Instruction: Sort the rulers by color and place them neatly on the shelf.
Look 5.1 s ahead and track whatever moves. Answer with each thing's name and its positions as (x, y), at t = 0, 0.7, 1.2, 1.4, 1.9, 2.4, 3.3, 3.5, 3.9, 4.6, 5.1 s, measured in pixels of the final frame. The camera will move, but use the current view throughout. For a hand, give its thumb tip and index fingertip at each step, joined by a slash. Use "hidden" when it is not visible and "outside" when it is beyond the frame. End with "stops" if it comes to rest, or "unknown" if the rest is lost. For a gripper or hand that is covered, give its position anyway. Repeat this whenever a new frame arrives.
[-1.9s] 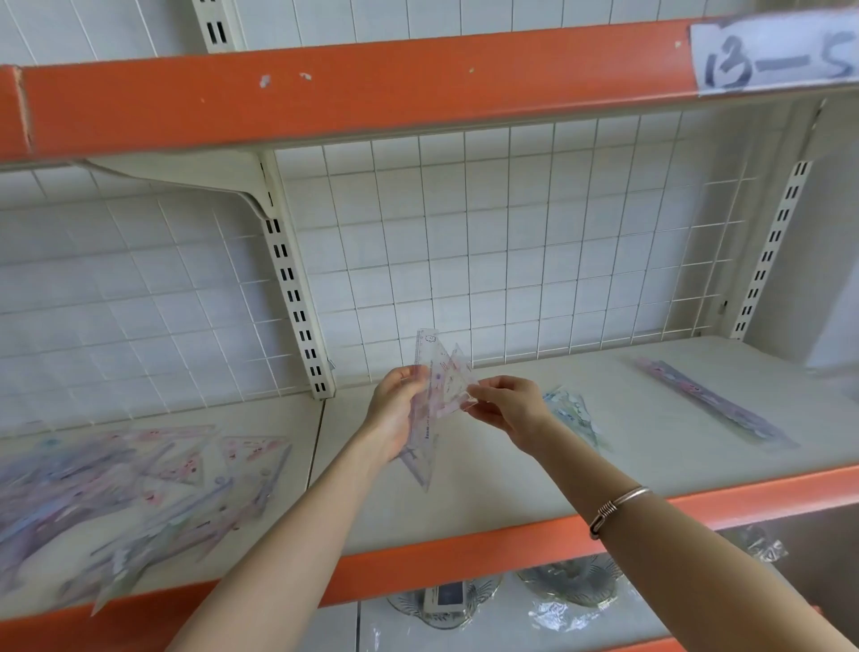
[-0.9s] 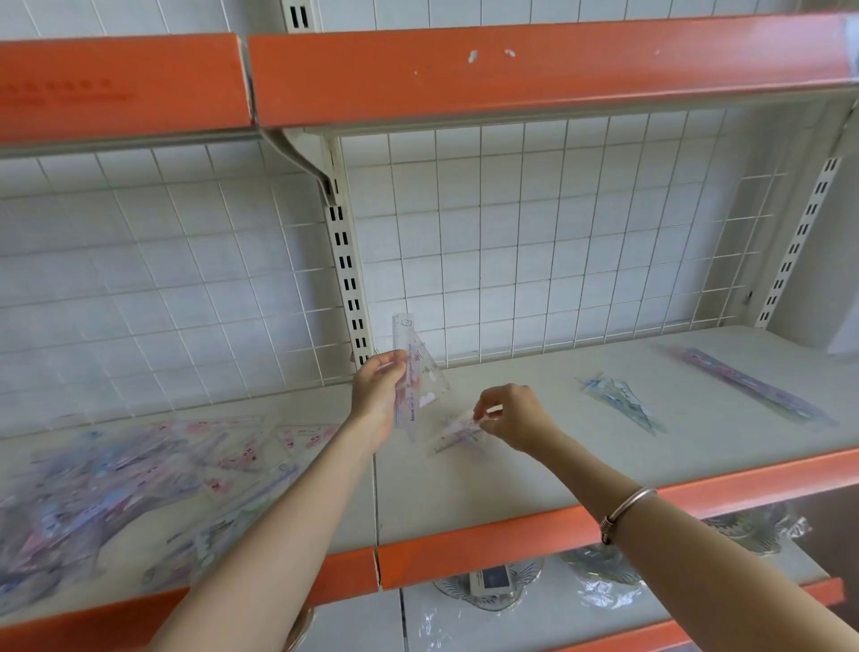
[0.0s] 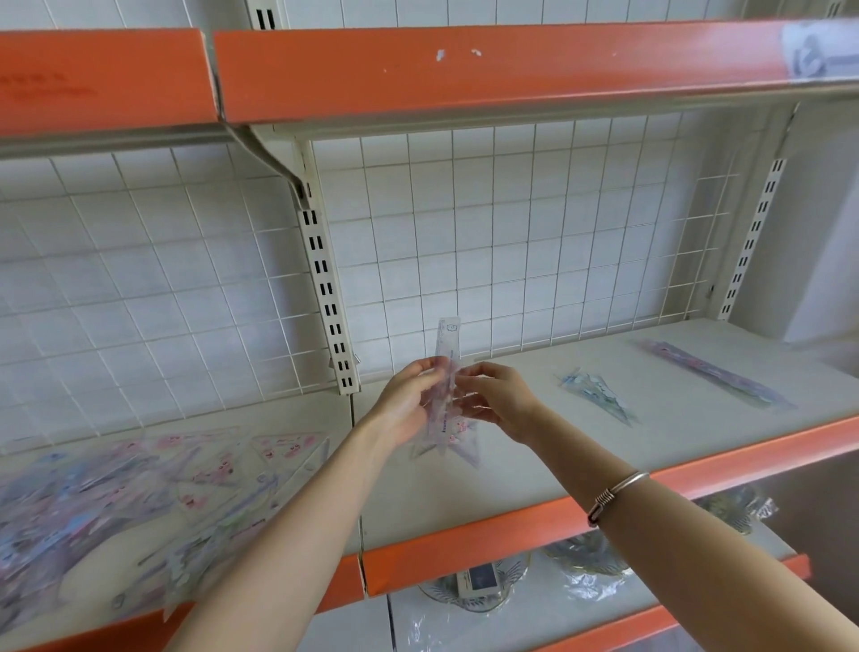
clear straight ruler: (444, 378) (524, 355) (546, 350) (548, 350) (603, 354) (653, 352) (722, 352) (720, 350) hidden hidden hidden
long clear set square: (443, 407) (593, 360) (613, 390) (611, 392) (616, 396) (616, 396) hidden hidden hidden hidden hidden
left hand: (445, 372)/(449, 363) (522, 351)/(528, 345) (544, 345)/(548, 339) (547, 346)/(550, 340) (601, 349)/(613, 346) (638, 351)/(639, 351) (648, 357)/(643, 346) (649, 357)/(642, 346) (638, 357)/(631, 346) (418, 401)/(411, 385) (237, 473)/(228, 449)
right hand: (455, 384)/(459, 382) (601, 359)/(594, 357) (603, 380)/(611, 382) (602, 385)/(615, 379) (627, 334)/(626, 307) (672, 350)/(669, 349) (751, 366)/(734, 356) (750, 368)/(727, 357) (719, 356)/(705, 347) (494, 382)/(482, 376) (304, 449)/(295, 443)

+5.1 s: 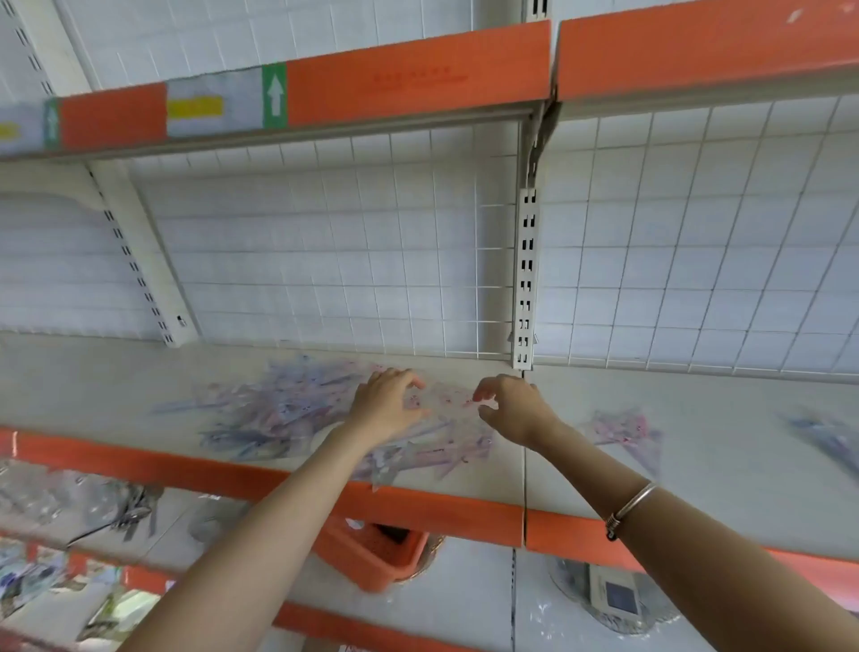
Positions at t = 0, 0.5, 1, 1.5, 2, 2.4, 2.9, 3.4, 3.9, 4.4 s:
bunch of pink straight rulers: hidden (394, 455) (404, 439) (405, 435) (408, 401) (400, 363) (399, 359) (453, 372) (552, 394) (611, 407)
small clear set square: hidden hidden hidden hidden hidden hidden (429, 404) (518, 384) (621, 415) hidden
left hand: (428, 405)/(423, 384) (412, 476)/(409, 421) (403, 451)/(400, 425) (382, 434)/(391, 427) (382, 409)/(398, 413) (412, 375)/(408, 373) (422, 361)/(424, 360) (467, 367)/(476, 364) (568, 383)/(571, 381) (648, 405)/(632, 394)
right hand: (482, 403)/(474, 396) (411, 462)/(413, 421) (412, 443)/(419, 425) (435, 430)/(427, 421) (444, 397)/(444, 370) (449, 375)/(453, 363) (412, 399)/(426, 397) (524, 396)/(519, 392) (623, 425)/(623, 422) (620, 380)/(621, 390)

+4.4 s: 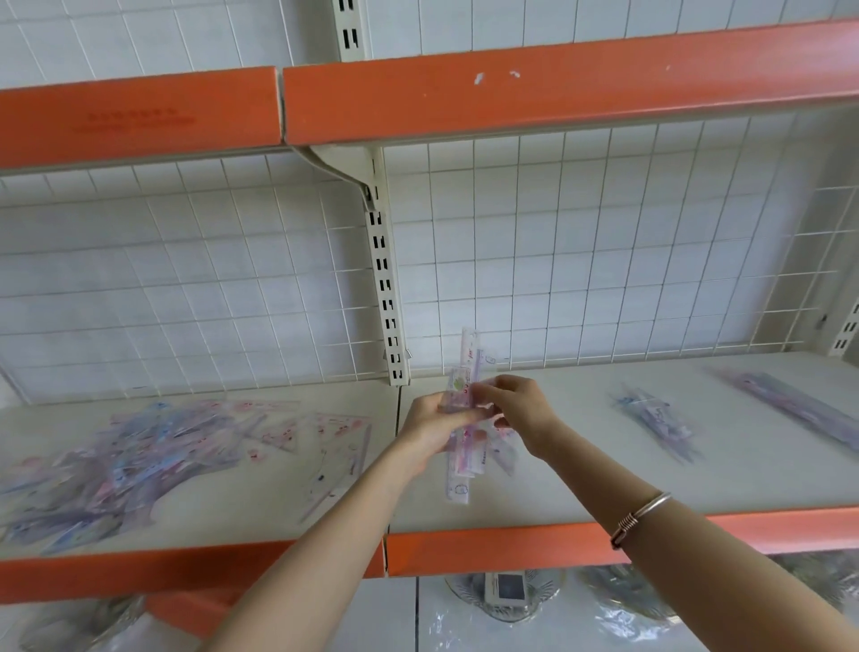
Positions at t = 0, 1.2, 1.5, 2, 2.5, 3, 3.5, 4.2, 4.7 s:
bunch of pink straight rulers: (464, 417) (506, 414) (519, 409) (581, 414) (576, 418) (574, 425) (649, 415) (803, 404) (790, 398)
green-patterned set square: hidden (484, 398) (485, 389) (510, 390) (495, 404) (494, 435) (483, 437) stops
left hand: (493, 410)/(483, 401) (495, 406)/(501, 392) (497, 398)/(500, 388) (504, 387)/(523, 392) (489, 408)/(483, 388) (484, 436)/(481, 419) (576, 405)/(576, 392) (707, 392)/(702, 382) (693, 393)/(685, 384)
right hand: (473, 389)/(475, 398) (510, 390)/(506, 387) (521, 389)/(522, 388) (579, 387)/(571, 385) (574, 392)/(563, 389) (571, 404)/(557, 398) (643, 403)/(639, 378) (815, 390)/(806, 375) (816, 403)/(797, 384)

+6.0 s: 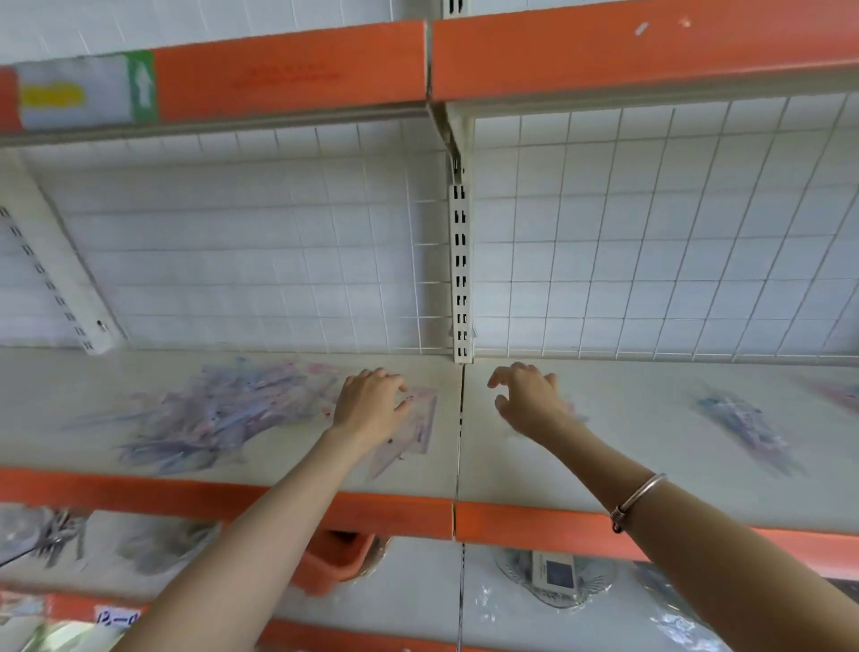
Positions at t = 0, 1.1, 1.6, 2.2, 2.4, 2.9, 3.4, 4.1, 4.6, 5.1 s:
large clear set square with purple edge: (409, 428) (409, 428) (407, 428) (411, 407) (415, 403) (422, 400) (433, 401) (431, 388) (424, 385) (433, 371)
bunch of pink set squares: hidden hidden hidden (378, 422) (377, 423) (381, 422) (387, 426) (385, 437) (372, 430) (369, 387)
left hand: (407, 394)/(406, 383) (399, 460)/(402, 409) (396, 456)/(400, 410) (383, 440)/(385, 412) (377, 436)/(398, 394) (396, 441)/(386, 412) (409, 434)/(381, 430) (407, 445)/(371, 432) (389, 433)/(386, 423) (389, 387)/(393, 369)
right hand: (505, 390)/(491, 378) (408, 451)/(407, 407) (408, 444)/(424, 412) (425, 405)/(429, 415) (431, 401)/(434, 412) (441, 397)/(443, 408) (451, 396)/(452, 406) (449, 383)/(451, 393) (442, 381)/(444, 392) (446, 369)/(445, 375)

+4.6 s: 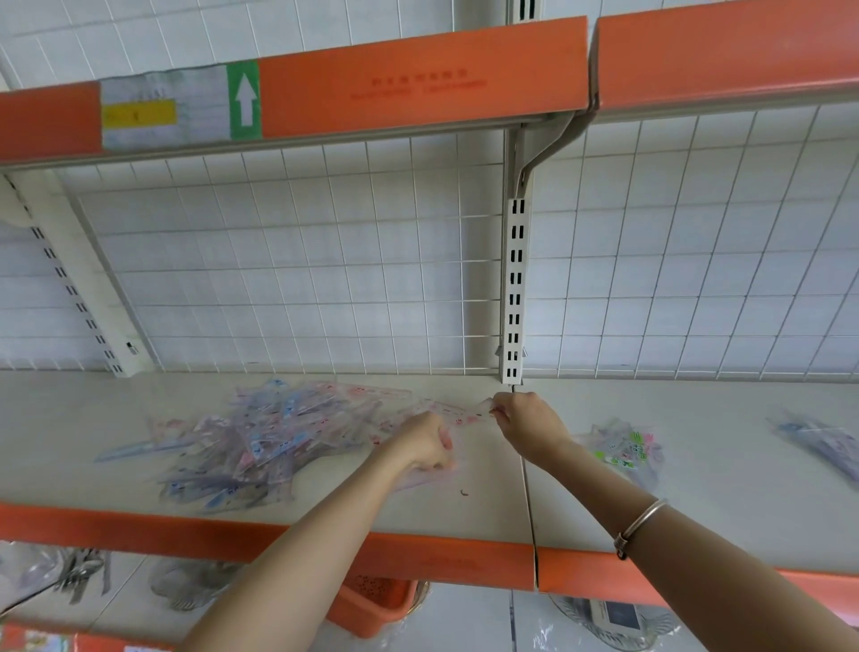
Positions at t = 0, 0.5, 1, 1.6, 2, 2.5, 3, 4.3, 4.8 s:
large clear set square with purple edge: (481, 410) (488, 394) (483, 385) (476, 387) (455, 388) (432, 393) (448, 386) (445, 394) (465, 392)
bunch of pink set squares: (429, 461) (420, 412) (421, 432) (425, 420) (386, 421) (376, 443) (387, 425) (418, 399) (429, 399)
left hand: (447, 464)/(445, 454) (442, 412)/(443, 392) (448, 435)/(441, 410) (444, 426)/(438, 409) (389, 417)/(387, 408) (394, 458)/(381, 432) (404, 438)/(395, 418) (420, 396)/(424, 385) (430, 388)/(441, 385)
right hand: (502, 406)/(503, 418) (505, 393)/(502, 399) (500, 384)/(499, 394) (495, 388)/(492, 395) (475, 388)/(474, 395) (451, 391)/(450, 397) (468, 387)/(466, 396) (473, 405)/(443, 367) (495, 387)/(484, 381)

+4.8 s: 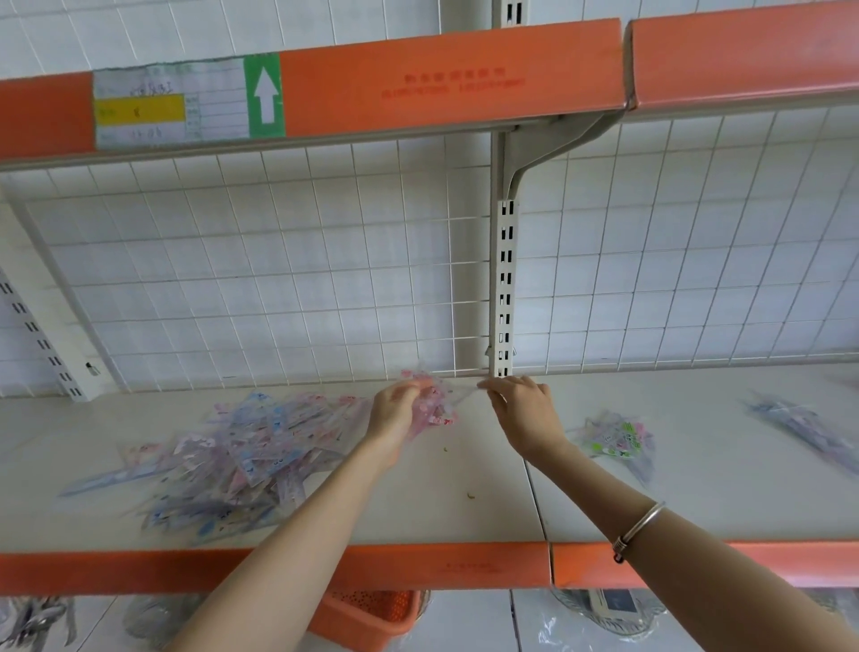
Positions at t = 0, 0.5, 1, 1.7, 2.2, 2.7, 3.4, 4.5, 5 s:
large clear set square with purple edge: (466, 394) (558, 368) (657, 374) (696, 374) (728, 377) (801, 409) (817, 433) stops
bunch of pink set squares: (428, 403) (529, 394) (627, 383) (630, 373) (655, 376) (720, 379) (685, 381) (567, 378) (587, 377)
pink floral set square: hidden hidden hidden hidden hidden hidden (715, 381) (628, 436) (628, 434)
left hand: (428, 392)/(439, 388) (538, 411)/(495, 355) (634, 396)/(620, 368) (634, 391)/(618, 361) (661, 397)/(641, 358) (727, 400)/(703, 362) (700, 407)/(674, 364) (569, 381)/(563, 359) (598, 383)/(586, 356)
right hand: (494, 387)/(481, 382) (579, 392)/(570, 394) (671, 393)/(671, 394) (716, 391)/(710, 383) (748, 390)/(752, 372) (840, 420)/(818, 398) (726, 380)/(719, 389) (638, 423)/(638, 425) (630, 388)/(627, 400)

